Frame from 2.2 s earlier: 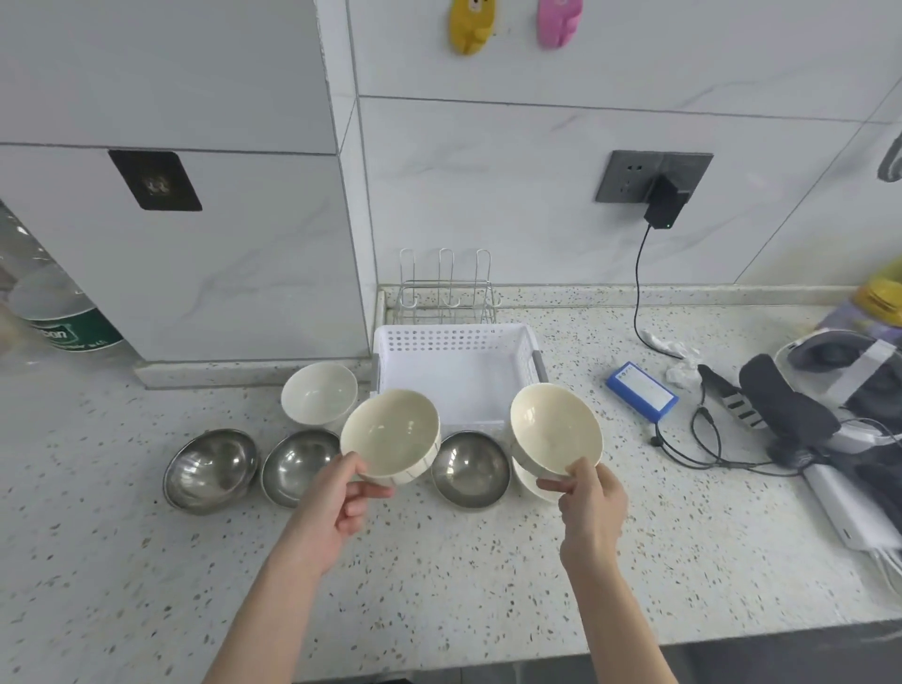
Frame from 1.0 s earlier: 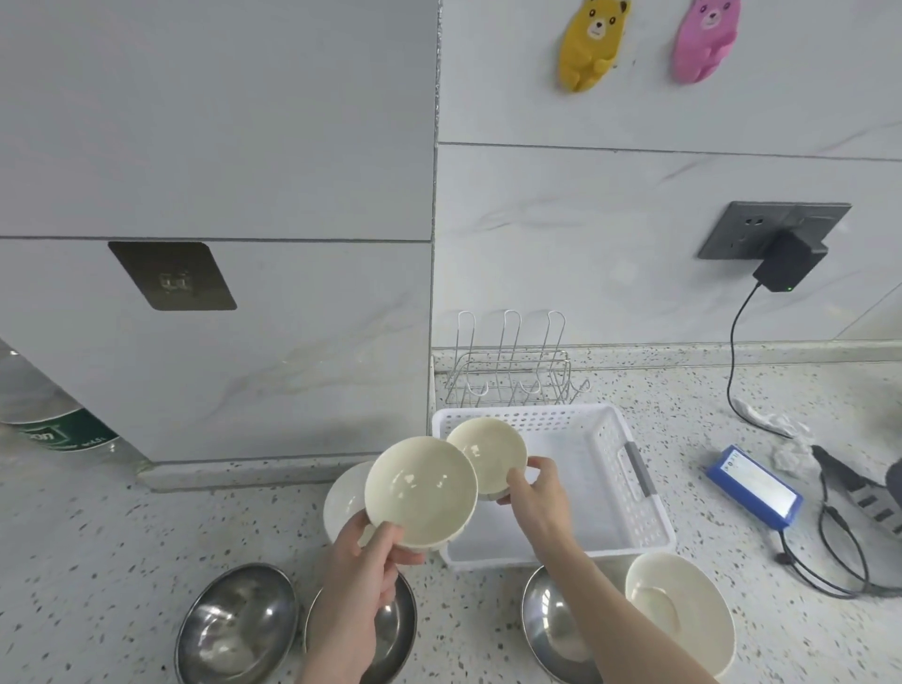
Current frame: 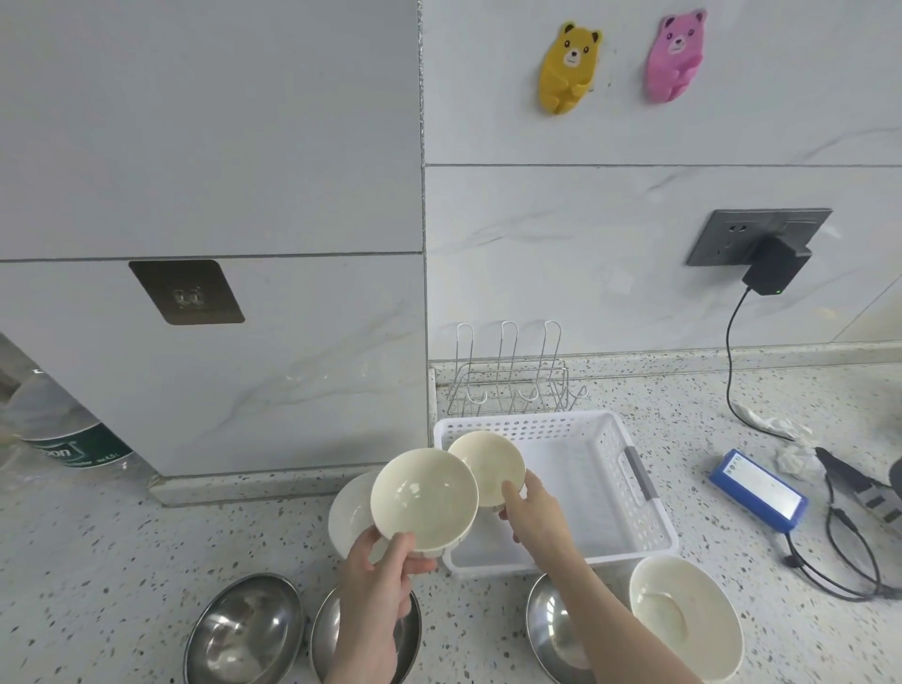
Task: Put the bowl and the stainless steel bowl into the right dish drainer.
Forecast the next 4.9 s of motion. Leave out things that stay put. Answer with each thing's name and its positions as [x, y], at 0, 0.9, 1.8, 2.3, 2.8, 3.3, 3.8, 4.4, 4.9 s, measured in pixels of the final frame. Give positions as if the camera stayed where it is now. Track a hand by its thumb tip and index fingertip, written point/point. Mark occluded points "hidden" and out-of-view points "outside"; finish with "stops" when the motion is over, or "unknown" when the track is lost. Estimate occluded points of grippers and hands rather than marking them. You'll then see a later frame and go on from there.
cream patterned ceramic bowl: [489, 467] [486, 463] [485, 486] [485, 501] stops
cream patterned ceramic bowl: [424, 501] [429, 504] [491, 460] stops
white ceramic bowl: [352, 512] [352, 512] [352, 512] [352, 512] [352, 512] [352, 512] [352, 512] [376, 517] [373, 502]
left hand: [405, 532]/[403, 515] [409, 534]/[410, 517] [468, 478]/[450, 455] [457, 454]/[467, 445] [450, 459]/[454, 438] [453, 456]/[438, 434] [451, 461]/[440, 437] [341, 534]/[339, 541] [335, 538]/[343, 521]
right hand: [508, 482]/[507, 474] [506, 490]/[522, 450] [521, 483]/[508, 465] [516, 467]/[515, 450] [515, 473]/[506, 467] [510, 464]/[506, 461] [517, 463]/[531, 454] [529, 467]/[533, 450] [588, 500]/[591, 477]

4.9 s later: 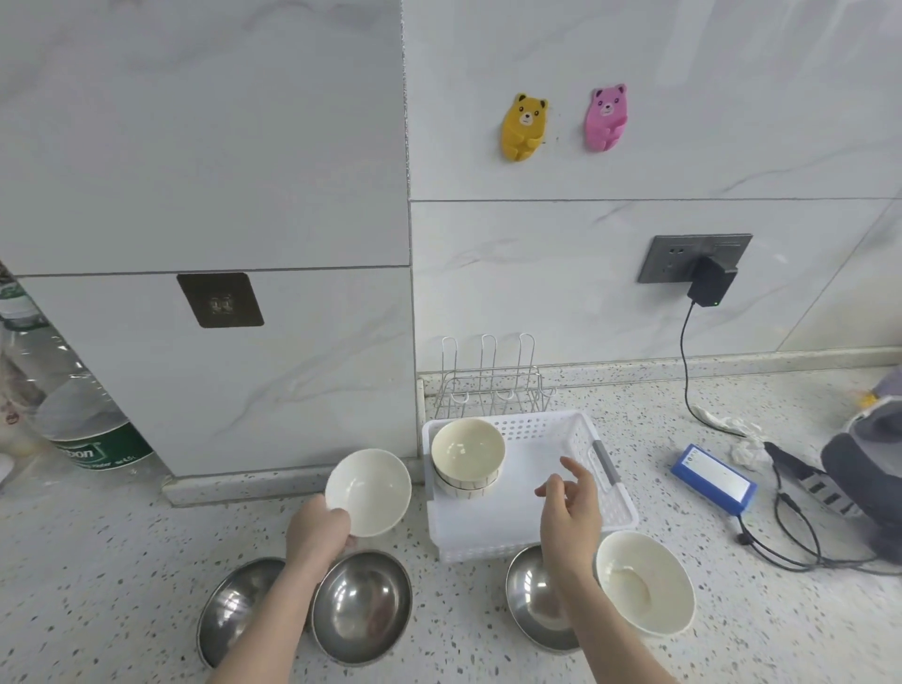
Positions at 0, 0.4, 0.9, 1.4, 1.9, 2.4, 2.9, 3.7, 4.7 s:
white ceramic bowl: [368, 492] [404, 494] [525, 514] [562, 522] [533, 484] [521, 451] [527, 444] [544, 439] [559, 440]
white ceramic bowl: [645, 582] [645, 582] [632, 579] [678, 571] [614, 460] [543, 453] [541, 455] [547, 457] [548, 473]
left hand: [333, 524]/[340, 511] [366, 527]/[375, 517] [481, 556]/[494, 547] [515, 569]/[526, 556] [493, 534]/[503, 525] [482, 500]/[492, 491] [491, 490]/[502, 481] [505, 475]/[513, 465] [515, 467]/[521, 468]
right hand: [555, 478]/[557, 457] [635, 538]/[635, 518] [692, 605]/[687, 605] [729, 599]/[721, 617] [664, 481]/[652, 489] [582, 454]/[590, 454] [587, 466]/[582, 455] [563, 482]/[578, 484] [587, 468]/[585, 447]

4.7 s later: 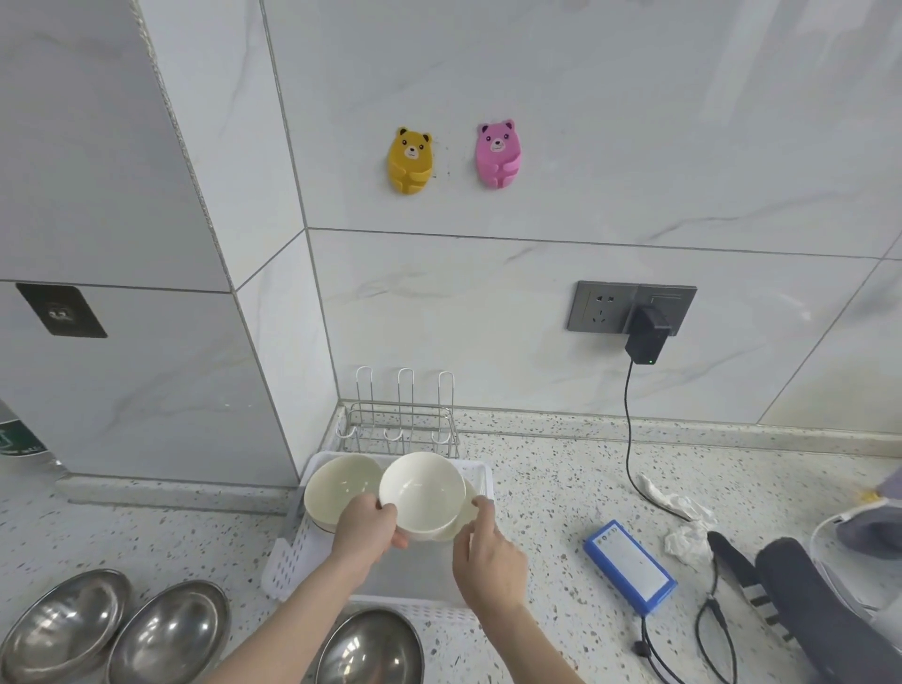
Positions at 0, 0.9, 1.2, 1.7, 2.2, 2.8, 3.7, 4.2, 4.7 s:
stainless steel bowl: [169, 636] [169, 636] [169, 636] [169, 636] [169, 636] [204, 616] [238, 566] [293, 566] [309, 573]
stainless steel bowl: [369, 650] [369, 650] [369, 650] [369, 650] [369, 650] [373, 671] [451, 544] [429, 561] [418, 561]
left hand: [382, 517]/[392, 518] [404, 504]/[404, 518] [410, 496]/[412, 514] [290, 563]/[302, 570] [199, 653]/[217, 675] [185, 668]/[182, 651] [215, 612]/[211, 592] [267, 604]/[275, 595] [271, 576]/[277, 600]
right hand: [460, 531]/[466, 506] [432, 557]/[457, 534] [433, 565]/[457, 543] [442, 544]/[458, 506] [426, 660]/[434, 651] outside/[418, 651] [437, 603]/[442, 574] [447, 573]/[446, 575] [442, 559]/[443, 571]

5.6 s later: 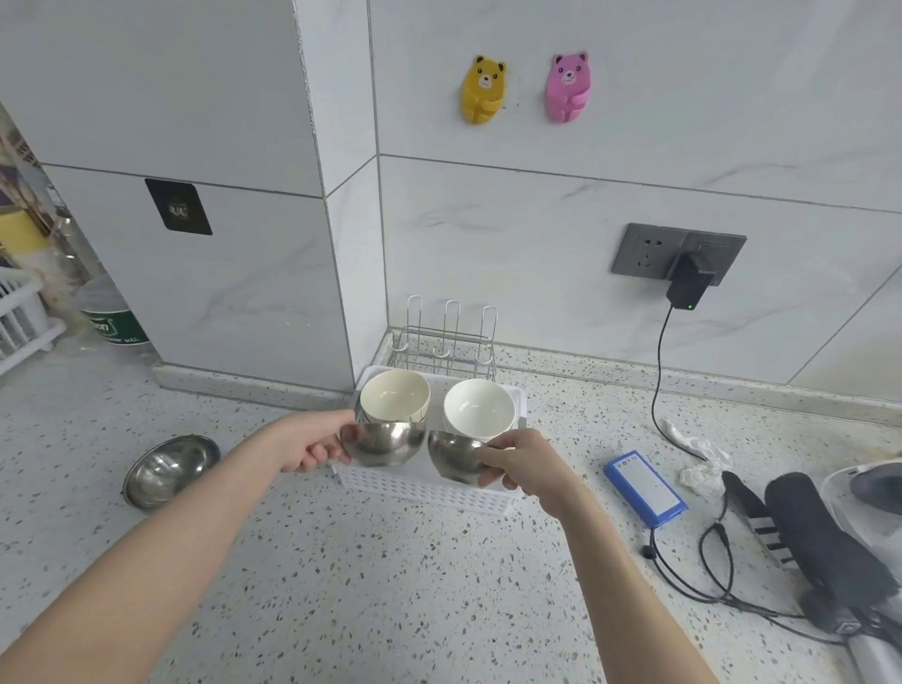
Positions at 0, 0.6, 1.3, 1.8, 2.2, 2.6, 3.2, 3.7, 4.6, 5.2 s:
stainless steel bowl: [169, 471] [169, 471] [169, 471] [169, 471] [169, 471] [169, 471] [169, 473] [290, 399] [394, 413] [391, 390]
left hand: [356, 427]/[347, 465] [357, 424]/[350, 447] [361, 425]/[347, 444] [367, 436]/[353, 471] [367, 429]/[351, 449] [310, 422]/[313, 452] [179, 500]/[190, 510] [269, 427]/[272, 426] [374, 384]/[366, 372] [376, 365]/[371, 366]
right hand: [479, 455]/[478, 464] [475, 453]/[478, 466] [477, 456]/[471, 460] [471, 481]/[459, 458] [466, 480]/[456, 455] [435, 462]/[431, 438] [342, 502]/[325, 490] [338, 456]/[363, 385] [408, 414]/[424, 400] [421, 363]/[424, 397]

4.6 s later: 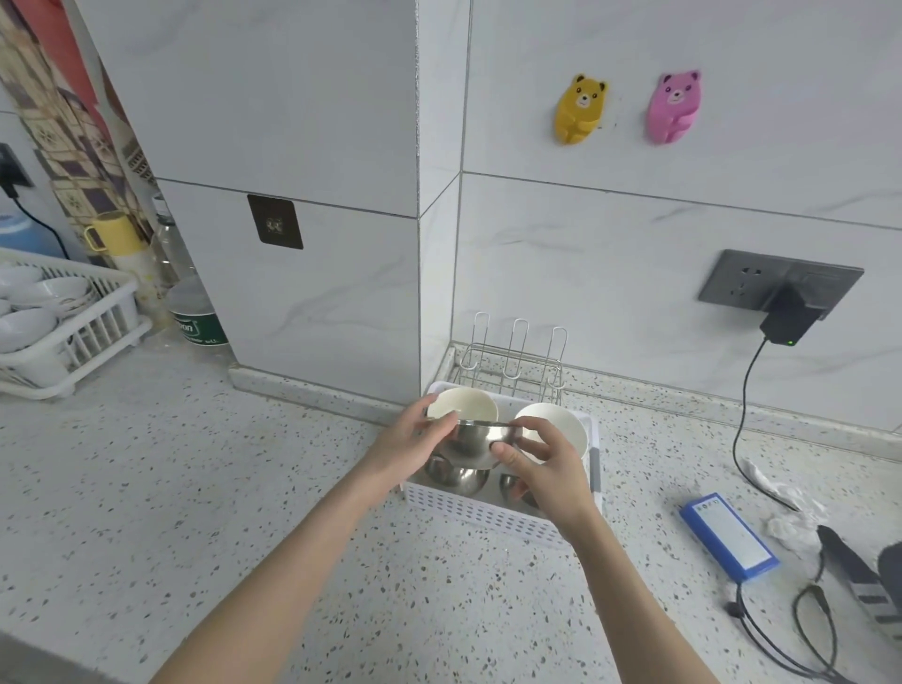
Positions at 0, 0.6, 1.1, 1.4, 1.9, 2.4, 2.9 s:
stainless steel bowl: [478, 441] [474, 413] [463, 425] [466, 427] [462, 434] [459, 442] [457, 447]
left hand: [456, 408]/[442, 393] [456, 388]/[446, 386] [446, 406]/[434, 392] [461, 424]/[435, 397] [446, 445]/[436, 410] [439, 458]/[436, 434] [440, 458]/[440, 437]
right hand: [491, 443]/[506, 428] [503, 389]/[501, 423] [483, 405]/[488, 435] [483, 409]/[488, 437] [471, 424]/[484, 442] [465, 440]/[481, 448] [470, 458]/[473, 457]

